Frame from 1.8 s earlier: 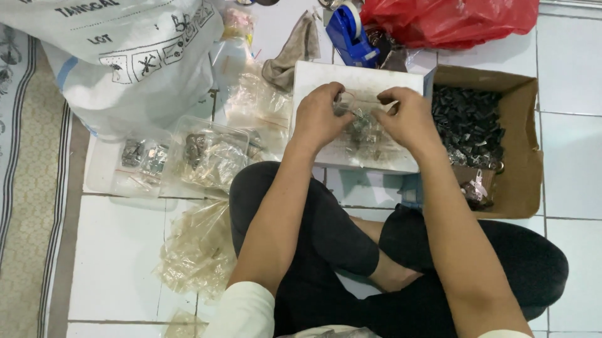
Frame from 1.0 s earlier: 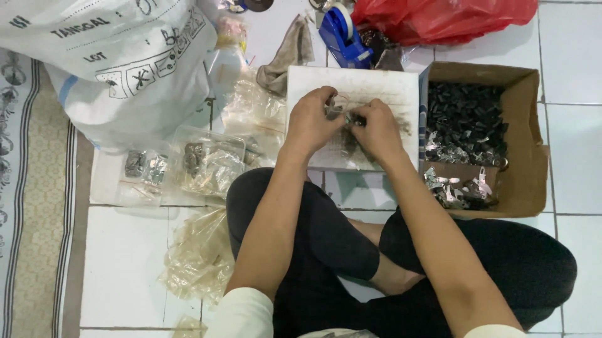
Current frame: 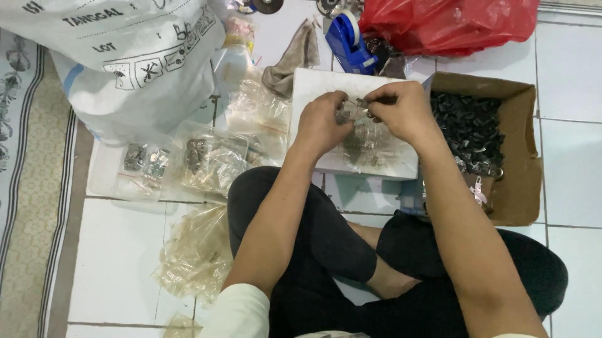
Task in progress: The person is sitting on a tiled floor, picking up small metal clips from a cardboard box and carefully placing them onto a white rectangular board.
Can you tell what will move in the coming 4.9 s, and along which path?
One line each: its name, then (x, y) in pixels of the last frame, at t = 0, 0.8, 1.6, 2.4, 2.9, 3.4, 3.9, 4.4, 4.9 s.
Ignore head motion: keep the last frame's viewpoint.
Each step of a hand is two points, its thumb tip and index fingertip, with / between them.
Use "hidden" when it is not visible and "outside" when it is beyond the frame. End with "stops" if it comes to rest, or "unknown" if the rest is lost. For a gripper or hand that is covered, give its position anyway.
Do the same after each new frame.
left hand: (348, 127)/(345, 101) (343, 125)/(338, 102) (347, 124)/(344, 100) (347, 119)/(344, 94) (345, 121)/(342, 98) (345, 118)/(341, 96) (348, 123)/(344, 98) (353, 130)/(357, 100) (349, 126)/(353, 82)
right hand: (374, 107)/(368, 98) (379, 118)/(376, 104) (361, 127)/(365, 117) (382, 126)/(382, 116) (370, 137)/(370, 129) (363, 131)/(362, 117) (362, 128)/(360, 120) (359, 111)/(360, 106) (372, 115)/(364, 102)

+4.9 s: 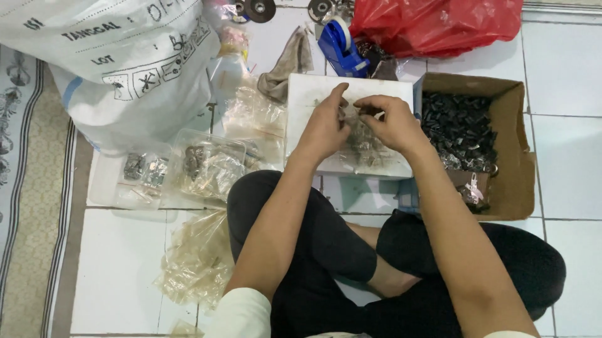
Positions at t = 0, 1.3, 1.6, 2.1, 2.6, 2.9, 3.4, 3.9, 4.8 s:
small clear plastic bag of metal clips: (354, 120) (360, 126) (360, 128) (346, 129) (341, 131) (342, 131) (339, 132) (360, 132) (164, 150)
left hand: (342, 128)/(345, 85) (356, 124)/(360, 118) (357, 125)/(362, 121) (327, 122)/(325, 112) (330, 128)/(328, 119) (324, 127)/(323, 124) (326, 125)/(322, 118) (349, 137)/(342, 120) (145, 165)/(146, 163)
right hand: (364, 116)/(356, 104) (368, 126)/(371, 122) (365, 126)/(366, 123) (371, 131)/(378, 109) (345, 159)/(342, 135) (347, 145)/(357, 121) (328, 163)/(337, 132) (352, 145)/(363, 131) (156, 158)/(164, 134)

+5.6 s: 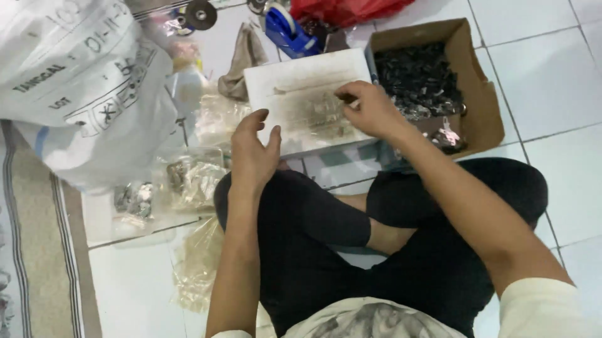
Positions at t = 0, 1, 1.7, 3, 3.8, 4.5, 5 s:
small bunch of silver metal clips: hidden hidden (434, 114) (433, 99) (432, 99) (439, 111) (440, 109)
left hand: (275, 129)/(265, 111) (407, 131)/(409, 125) (423, 127)/(425, 121) (431, 110)/(426, 108) (425, 102)/(429, 101) (434, 117)/(435, 111) (437, 111)/(438, 105)
right hand: (345, 107)/(337, 93) (430, 132)/(429, 133) (436, 123)/(429, 118) (439, 101)/(438, 103) (441, 113)/(440, 113) (438, 115)/(439, 115) (436, 111)/(439, 109)

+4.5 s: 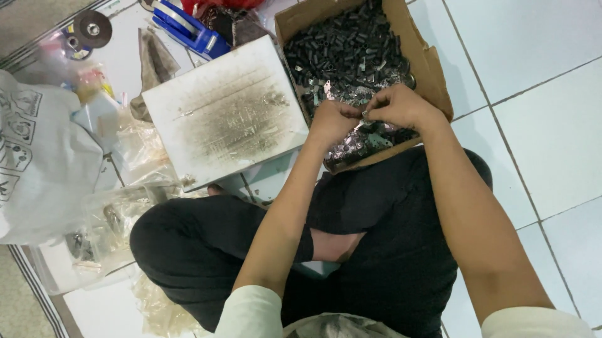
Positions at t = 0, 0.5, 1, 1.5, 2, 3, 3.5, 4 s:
small bunch of silver metal clips: (363, 114) (361, 113) (359, 111) (361, 108) (330, 99) (345, 96) (232, 101) (232, 106)
left hand: (360, 121)/(363, 112) (360, 114)/(362, 106) (357, 112)/(360, 106) (355, 109)/(354, 101) (337, 101)/(337, 88) (342, 95)/(344, 80) (237, 101)/(236, 89) (271, 102)/(270, 92)
right hand: (365, 116)/(370, 114) (361, 114)/(367, 108) (364, 113)/(368, 106) (366, 110)/(360, 104) (372, 118)/(375, 108) (351, 97)/(354, 91) (348, 81)/(350, 71) (373, 86)/(370, 80)

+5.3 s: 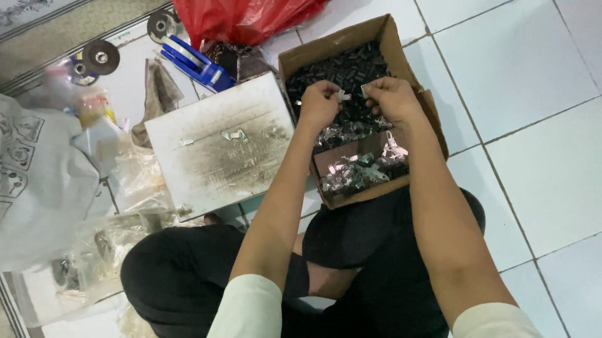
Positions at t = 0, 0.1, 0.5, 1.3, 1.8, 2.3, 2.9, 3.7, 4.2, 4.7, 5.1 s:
small bunch of silver metal clips: (342, 96) (340, 95) (345, 89) hidden hidden hidden (340, 108) (276, 129) (240, 130) (243, 135) (243, 135)
left hand: (336, 95)/(341, 90) (338, 96)/(341, 91) (343, 84)/(347, 84) (314, 112)/(318, 121) (314, 108)/(317, 117) (313, 108)/(317, 118) (337, 108)/(335, 109) (278, 117)/(284, 114) (230, 131)/(231, 123) (281, 123)/(291, 105) (316, 123)/(321, 130)
right hand: (367, 88)/(367, 90) (365, 86)/(364, 88) (361, 83)/(360, 81) (357, 107)/(350, 105) (339, 134)/(339, 132) (353, 117)/(352, 113) (350, 110)/(349, 109) (288, 120)/(289, 117) (254, 131)/(248, 124) (347, 122)/(346, 113) (352, 126)/(350, 129)

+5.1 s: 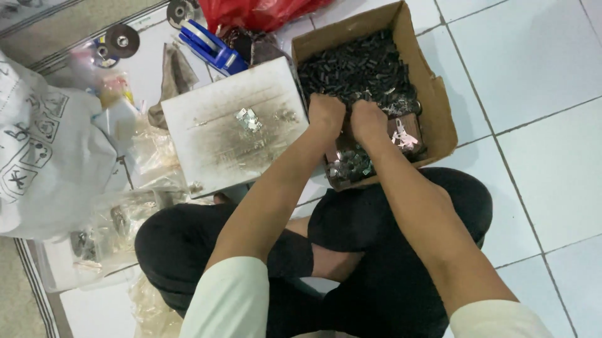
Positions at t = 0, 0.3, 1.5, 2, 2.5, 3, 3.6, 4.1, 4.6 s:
small bunch of silver metal clips: hidden hidden (351, 96) (355, 98) (359, 97) (354, 93) (326, 89) stops
left hand: (324, 112)/(329, 120) (326, 104)/(328, 112) (329, 78)/(332, 74) (349, 98)/(351, 94) (350, 97)/(355, 94) (359, 80)/(353, 84) (326, 54)/(325, 71) (328, 66)/(328, 75) (330, 73)/(332, 80)
right hand: (360, 117)/(358, 120) (362, 112)/(365, 108) (354, 100)/(355, 97) (362, 94)/(361, 91) (367, 92)/(364, 92) (364, 89)/(361, 83) (330, 111)/(327, 108) (340, 113)/(336, 105) (353, 101)/(350, 97)

